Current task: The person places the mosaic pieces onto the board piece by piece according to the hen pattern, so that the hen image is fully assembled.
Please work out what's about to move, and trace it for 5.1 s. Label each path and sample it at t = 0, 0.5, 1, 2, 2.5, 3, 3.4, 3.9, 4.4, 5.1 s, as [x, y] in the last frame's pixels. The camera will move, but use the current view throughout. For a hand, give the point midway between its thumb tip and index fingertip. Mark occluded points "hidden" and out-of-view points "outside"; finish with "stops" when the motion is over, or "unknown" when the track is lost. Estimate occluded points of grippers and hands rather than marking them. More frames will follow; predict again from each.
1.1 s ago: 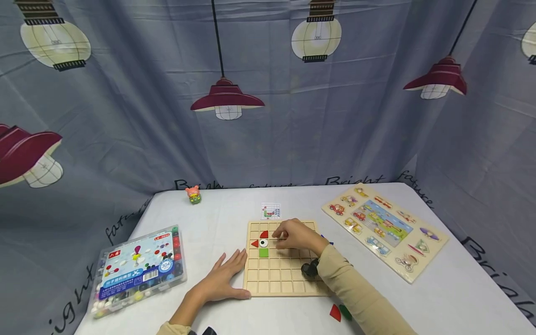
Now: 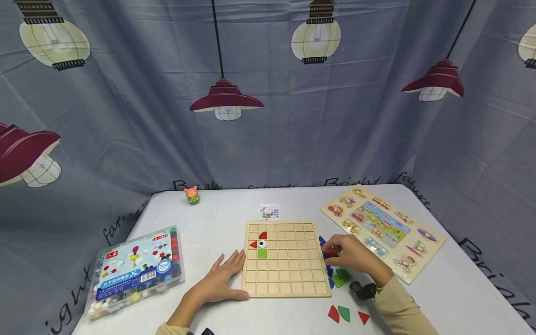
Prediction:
light green square piece: [346, 277] [346, 277] [347, 278] [350, 270] [348, 267] [336, 260] [325, 256] [307, 253] [280, 252] [261, 259]
right hand: [329, 258] [348, 275] [350, 279] [355, 274] [353, 271] [342, 263] [330, 259] [311, 257] [285, 256] [265, 263]

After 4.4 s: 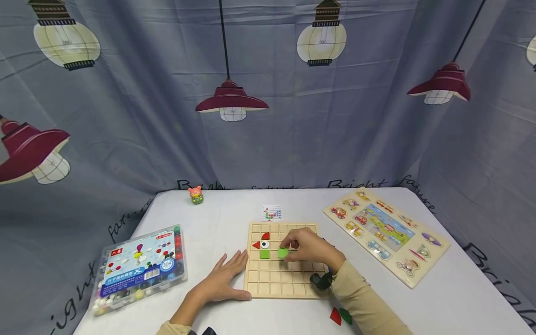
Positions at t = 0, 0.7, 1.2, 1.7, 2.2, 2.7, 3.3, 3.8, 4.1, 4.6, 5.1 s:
light green square piece: [283, 253] [264, 260] [265, 264] stops
right hand: [287, 257] [268, 263] [269, 267] [270, 268] [269, 268] [288, 264] [330, 273] [344, 307] [345, 313] [348, 319] [351, 320]

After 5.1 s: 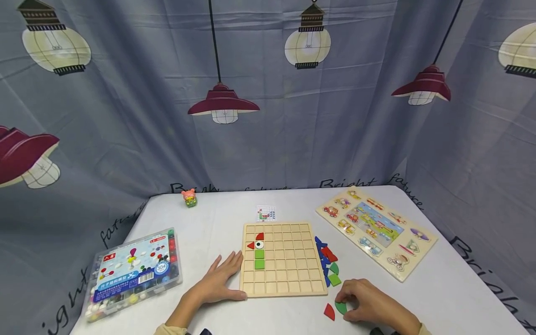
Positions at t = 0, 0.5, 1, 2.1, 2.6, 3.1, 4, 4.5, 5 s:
green quarter-circle piece: [341, 307] [336, 297] [307, 275] [260, 271] stops
right hand: [344, 314] [339, 303] [310, 281] [264, 276] [261, 280] [263, 282] [264, 281] [267, 275] [299, 267]

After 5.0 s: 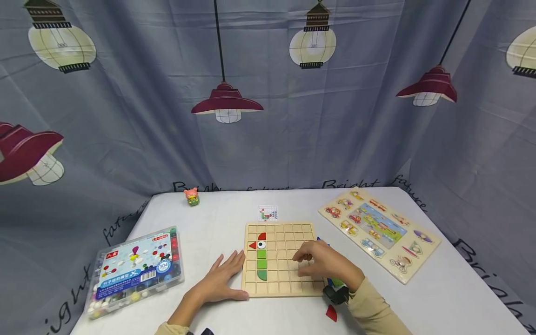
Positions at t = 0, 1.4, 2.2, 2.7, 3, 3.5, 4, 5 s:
light green square piece: [337, 280] [337, 280] [337, 275] [337, 273] [334, 267] [321, 259] [304, 260] [273, 270]
right hand: [301, 268] [343, 285] [341, 279] [342, 278] [338, 272] [324, 261] [308, 262] [278, 274]

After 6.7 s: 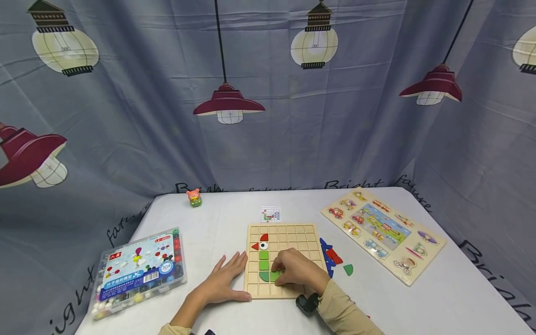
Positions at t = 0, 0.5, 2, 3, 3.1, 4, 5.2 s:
red triangle piece: [363, 318] [363, 318] [363, 318] [359, 312] [357, 311] [318, 283] [275, 288]
right hand: [278, 280] [297, 272] [362, 314] [362, 315] [361, 314] [322, 285] [277, 292]

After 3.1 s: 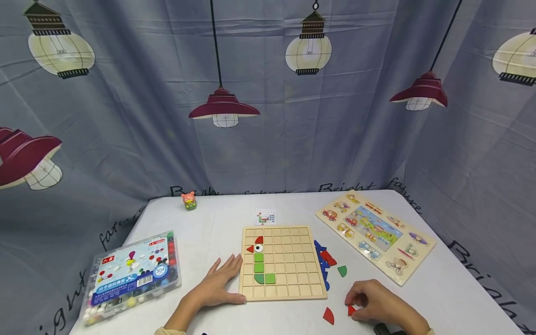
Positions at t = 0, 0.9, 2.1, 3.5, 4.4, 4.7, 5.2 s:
red triangle piece: [351, 311] [312, 284] [270, 290] stops
right hand: [355, 313] [317, 286] [273, 293] [275, 297] [307, 282] [323, 277] [345, 270]

